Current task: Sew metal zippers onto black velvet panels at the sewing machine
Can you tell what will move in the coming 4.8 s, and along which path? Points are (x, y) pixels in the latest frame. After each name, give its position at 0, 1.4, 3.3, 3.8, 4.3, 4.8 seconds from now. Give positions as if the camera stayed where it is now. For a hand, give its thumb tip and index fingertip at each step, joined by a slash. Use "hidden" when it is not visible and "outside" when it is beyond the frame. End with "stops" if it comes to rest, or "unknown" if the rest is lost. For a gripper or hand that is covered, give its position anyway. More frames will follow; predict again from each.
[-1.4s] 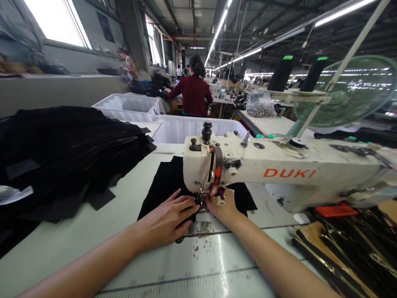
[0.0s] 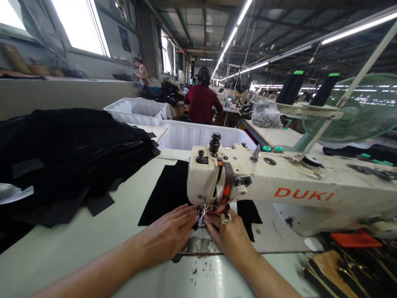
black velvet panel with gold hardware: hidden hidden hidden (134, 249) (129, 279) (158, 278)
gold metal zipper on black tape: hidden hidden outside (211, 259) (207, 290) (206, 286)
left hand: (191, 230)/(203, 218) (108, 220)/(108, 190) unknown

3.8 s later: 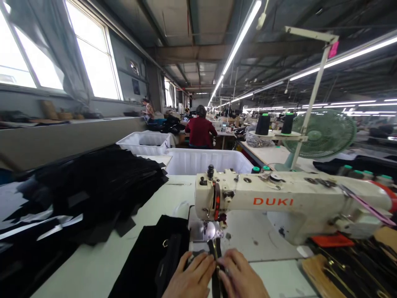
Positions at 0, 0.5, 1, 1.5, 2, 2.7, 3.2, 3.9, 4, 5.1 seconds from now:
black velvet panel with gold hardware: (155, 261) (153, 285) (177, 279) (178, 280) (179, 278) (179, 269) (180, 265) (178, 282) (173, 293) (173, 285)
gold metal zipper on black tape: (217, 269) (215, 290) (213, 286) (214, 285) (213, 280) (212, 272) (212, 271) (214, 287) outside outside
left hand: (207, 285)/(222, 266) (185, 234)/(186, 224) (196, 258)/(200, 231) (201, 268)/(209, 243) (200, 267)/(209, 241) (198, 266)/(211, 240) (199, 257)/(210, 233) (206, 281)/(210, 245) outside/(215, 279) outside

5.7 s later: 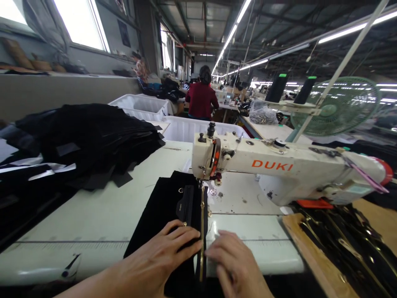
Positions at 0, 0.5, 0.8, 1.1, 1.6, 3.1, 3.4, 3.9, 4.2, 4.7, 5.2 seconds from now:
black velvet panel with gold hardware: (166, 222) (170, 207) (172, 200) (174, 198) (174, 199) (173, 201) (172, 195) (176, 185) (176, 180) (176, 178) (174, 175)
gold metal zipper on black tape: (203, 232) (203, 215) (203, 209) (203, 211) (203, 213) (202, 213) (202, 208) (202, 196) (202, 191) (202, 188) (202, 187)
right hand: (218, 253)/(203, 249) (212, 215)/(196, 203) (212, 206)/(199, 195) (212, 197)/(209, 191) (211, 198)/(206, 190) unknown

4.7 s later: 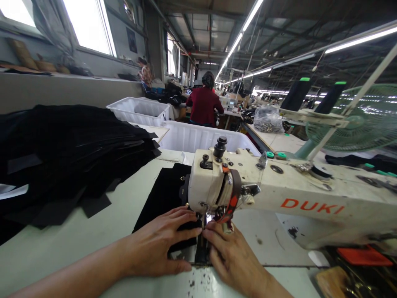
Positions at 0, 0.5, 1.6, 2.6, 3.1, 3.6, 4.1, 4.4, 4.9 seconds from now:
black velvet panel with gold hardware: (167, 207) (165, 203) (217, 266) (252, 280) (247, 266) (244, 263) (243, 259) (244, 258) (244, 253)
gold metal zipper on black tape: (203, 223) (202, 220) (159, 266) (201, 279) (202, 270) (202, 265) (202, 261) (202, 261) (203, 257)
plain black velvet panel: hidden hidden hidden (155, 275) (155, 265) (157, 260) (157, 255) (158, 254) (160, 251)
left hand: (189, 269)/(205, 232) (191, 264)/(204, 228) (148, 198)/(145, 199) outside (196, 285)/(207, 241) (196, 277)/(205, 235) (194, 277)/(205, 237) (194, 278)/(204, 236) (194, 264)/(206, 227)
right hand: (214, 247)/(199, 235) (214, 244)/(200, 228) (181, 282)/(172, 260) outside/(197, 278) (214, 282)/(201, 253) (216, 278)/(199, 251) (217, 279)/(201, 246) (216, 272)/(201, 239) (214, 259)/(202, 228)

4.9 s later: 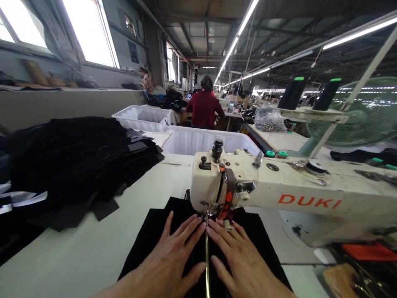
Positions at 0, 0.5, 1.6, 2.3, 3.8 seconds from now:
black velvet panel with gold hardware: (247, 251) (248, 266) (258, 295) (259, 297) (248, 252)
gold metal zipper on black tape: (207, 255) (208, 272) (210, 287) (209, 282) (206, 238)
plain black velvet panel: (166, 250) (165, 265) (150, 297) (151, 289) (167, 237)
left hand: (200, 262)/(210, 226) (202, 258)/(208, 225) outside outside outside/(212, 278)
right hand: (219, 257)/(206, 227) (217, 253)/(205, 226) outside outside (206, 271)/(202, 269)

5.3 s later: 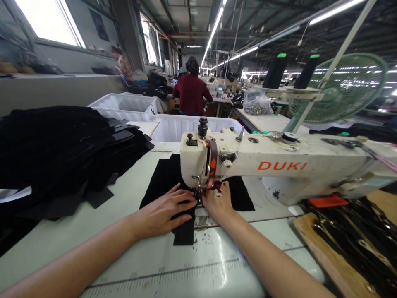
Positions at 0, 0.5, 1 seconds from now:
left hand: (189, 218)/(202, 205) (190, 207)/(200, 202) (186, 211)/(201, 206)
right hand: (204, 190)/(205, 193) (202, 204)/(199, 203) (201, 202)/(201, 204)

